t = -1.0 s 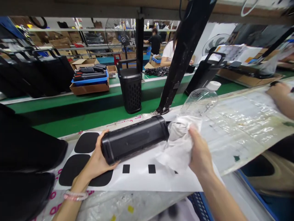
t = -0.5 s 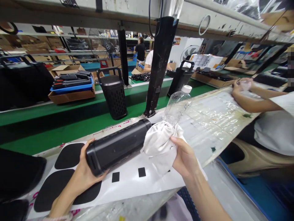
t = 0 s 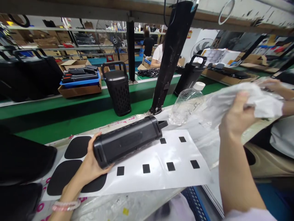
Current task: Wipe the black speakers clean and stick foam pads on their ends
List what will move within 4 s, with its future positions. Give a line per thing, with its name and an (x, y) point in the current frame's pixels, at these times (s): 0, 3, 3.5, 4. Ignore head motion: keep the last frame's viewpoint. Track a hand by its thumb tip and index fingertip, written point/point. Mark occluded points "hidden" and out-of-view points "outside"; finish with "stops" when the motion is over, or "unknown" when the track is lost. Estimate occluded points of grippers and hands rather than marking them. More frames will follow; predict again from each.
white cloth: (241, 103) hidden (148, 147) (185, 142)

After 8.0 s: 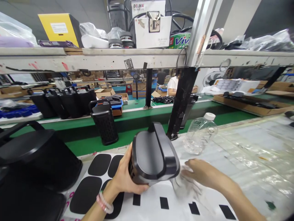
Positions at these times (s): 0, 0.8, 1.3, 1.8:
left hand: (146, 185)/(131, 144) (92, 146)/(112, 132) unknown
right hand: (177, 159)/(185, 165) (228, 154)/(211, 142) unknown

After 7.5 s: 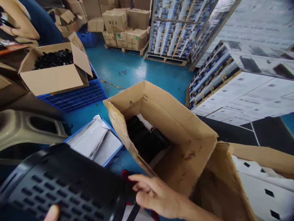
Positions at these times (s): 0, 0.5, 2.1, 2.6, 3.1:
black speaker with handle: (67, 187) (150, 118) hidden (134, 127) (134, 127)
large open cardboard box: (158, 136) (158, 136) (140, 112) (139, 113) (143, 116)
right hand: (136, 195)/(131, 177) (171, 131)/(170, 131) unknown

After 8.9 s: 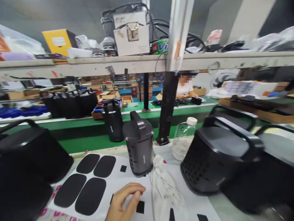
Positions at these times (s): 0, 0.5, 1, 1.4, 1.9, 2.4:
white cloth: (164, 189) (164, 189) (164, 189) outside (147, 202) (147, 202)
black speaker with handle: (139, 146) (139, 146) (129, 146) (127, 149) (118, 152) (118, 155)
black speaker with handle: (113, 123) (113, 123) (113, 123) (113, 123) (113, 123) (99, 123)
left hand: (140, 190)/(146, 192) (138, 168)/(119, 143) (119, 139)/(127, 140) (115, 139)/(123, 141) (124, 169)/(103, 146) (115, 177)/(97, 153)

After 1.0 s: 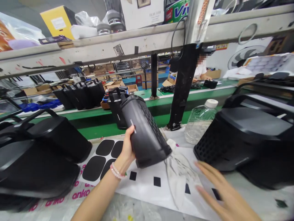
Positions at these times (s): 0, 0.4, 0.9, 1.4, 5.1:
white cloth: (181, 172) (149, 217) (164, 181) (164, 181) (156, 181)
black speaker with handle: (145, 132) (143, 135) (133, 137) (133, 141) (128, 140)
black speaker with handle: (118, 110) (118, 110) (118, 110) (111, 112) (13, 184)
left hand: (134, 125)/(141, 127) (130, 125)/(138, 127) (142, 152)/(119, 133) (132, 159)/(113, 139) unknown
right hand: (198, 186)/(195, 166) (162, 208)/(161, 211) (177, 163)/(168, 158) (99, 92)/(102, 92) (165, 179)/(164, 176)

